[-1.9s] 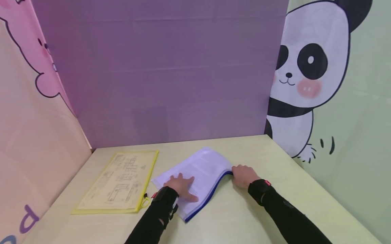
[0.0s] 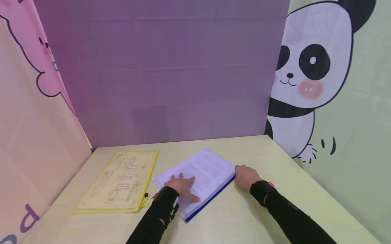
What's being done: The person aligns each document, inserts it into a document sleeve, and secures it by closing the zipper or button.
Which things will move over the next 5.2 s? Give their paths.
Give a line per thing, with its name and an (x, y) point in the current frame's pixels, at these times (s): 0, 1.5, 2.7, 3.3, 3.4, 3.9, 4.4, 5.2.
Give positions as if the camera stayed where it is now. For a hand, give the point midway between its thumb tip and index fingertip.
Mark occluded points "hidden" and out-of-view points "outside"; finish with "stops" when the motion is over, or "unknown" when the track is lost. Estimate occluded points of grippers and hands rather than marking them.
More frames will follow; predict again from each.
right hand: (239, 176) (233, 183) (226, 189) (224, 190) (224, 190) (219, 195) (216, 198) (210, 206)

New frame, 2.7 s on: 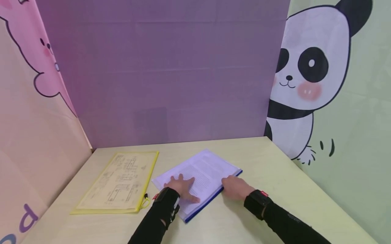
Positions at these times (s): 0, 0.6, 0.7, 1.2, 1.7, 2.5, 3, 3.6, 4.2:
right hand: (225, 190) (224, 191) (223, 191) (219, 196) (216, 199) (209, 207) (209, 207) (199, 209) (208, 205)

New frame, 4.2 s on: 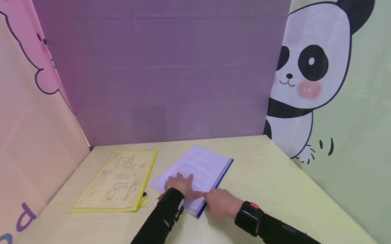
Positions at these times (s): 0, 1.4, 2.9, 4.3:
translucent purple document sleeve with blue zipper: (194, 177) (189, 169) (190, 169) hidden
right hand: (207, 204) (219, 186) (221, 190) unknown

